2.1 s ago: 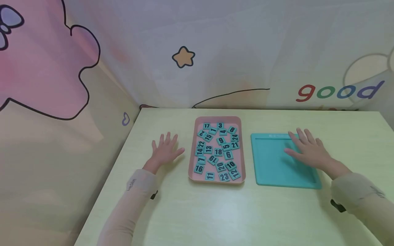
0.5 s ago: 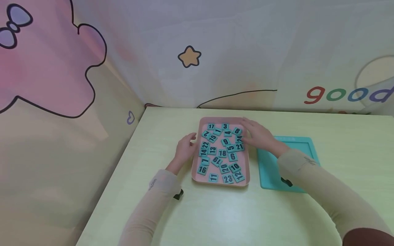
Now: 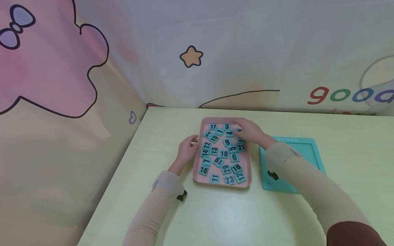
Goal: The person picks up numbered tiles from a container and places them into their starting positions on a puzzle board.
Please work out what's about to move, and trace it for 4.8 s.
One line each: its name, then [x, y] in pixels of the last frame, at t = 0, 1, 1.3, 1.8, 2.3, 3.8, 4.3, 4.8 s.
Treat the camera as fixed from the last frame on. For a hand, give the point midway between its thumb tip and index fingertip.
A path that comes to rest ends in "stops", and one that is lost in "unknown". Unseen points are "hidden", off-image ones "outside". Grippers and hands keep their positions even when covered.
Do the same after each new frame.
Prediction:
teal number 1 tile: [220, 132] [220, 132] [220, 132] [219, 133] [218, 139] [222, 134] [235, 133] [256, 133]
right hand: [231, 125] [220, 128] [219, 130] [218, 131] [217, 133] [223, 135] [235, 132] [255, 133]

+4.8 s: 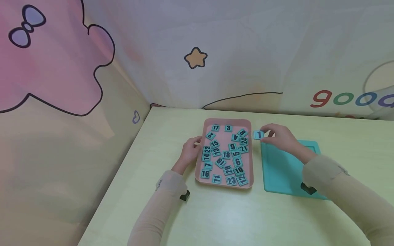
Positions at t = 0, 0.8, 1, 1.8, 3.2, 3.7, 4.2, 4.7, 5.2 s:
teal number 1 tile: [259, 135] [272, 145] [272, 147] [271, 146] hidden [271, 147] stops
right hand: [258, 135] [271, 143] [270, 145] [266, 143] [222, 128] [212, 134] [211, 136] [215, 138] [216, 139]

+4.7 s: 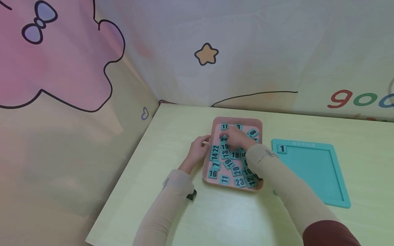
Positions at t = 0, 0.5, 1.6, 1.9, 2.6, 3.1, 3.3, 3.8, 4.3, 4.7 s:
teal number 2 tile: [223, 141] [223, 141] [223, 138] [227, 134] [263, 136] [285, 140] [291, 144] [295, 149] stops
right hand: [224, 138] [224, 139] [222, 140] [228, 133] [262, 135] [284, 139] [289, 142] [292, 147] [291, 148] [288, 146]

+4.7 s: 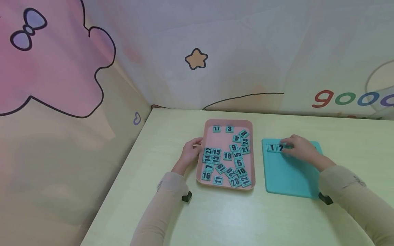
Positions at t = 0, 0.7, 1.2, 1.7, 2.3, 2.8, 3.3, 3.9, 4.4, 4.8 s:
teal number 3 tile: [230, 129] [230, 129] [230, 129] [230, 129] [229, 133] [229, 137] [228, 138] [239, 141] [261, 145] [280, 147]
right hand: [277, 145] [256, 131] [236, 131] [229, 134] [227, 134] [228, 135] [227, 136] [238, 140] [259, 144] [276, 146]

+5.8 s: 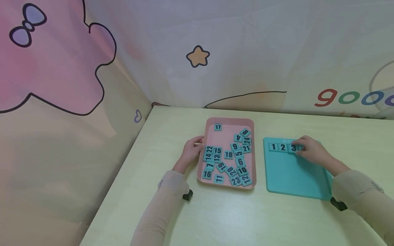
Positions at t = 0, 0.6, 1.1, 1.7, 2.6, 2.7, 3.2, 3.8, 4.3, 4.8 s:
teal number 4 tile: [238, 138] [238, 138] [238, 138] [238, 138] [238, 138] [238, 138] [237, 138] [233, 141] [232, 144] [232, 144]
right hand: [288, 146] [287, 146] [284, 142] [263, 132] [235, 138] [235, 138] [234, 139] [232, 142] stops

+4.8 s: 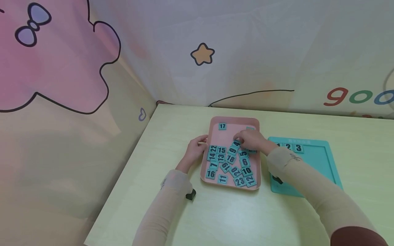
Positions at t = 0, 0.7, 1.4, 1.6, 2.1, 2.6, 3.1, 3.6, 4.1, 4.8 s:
teal number 4 tile: [236, 143] [240, 140] [266, 136] [277, 138] [306, 145] [310, 151] stops
right hand: [236, 141] [240, 142] [266, 136] [277, 138] [302, 145] [307, 149] [306, 149] [305, 147] [298, 140] [267, 136]

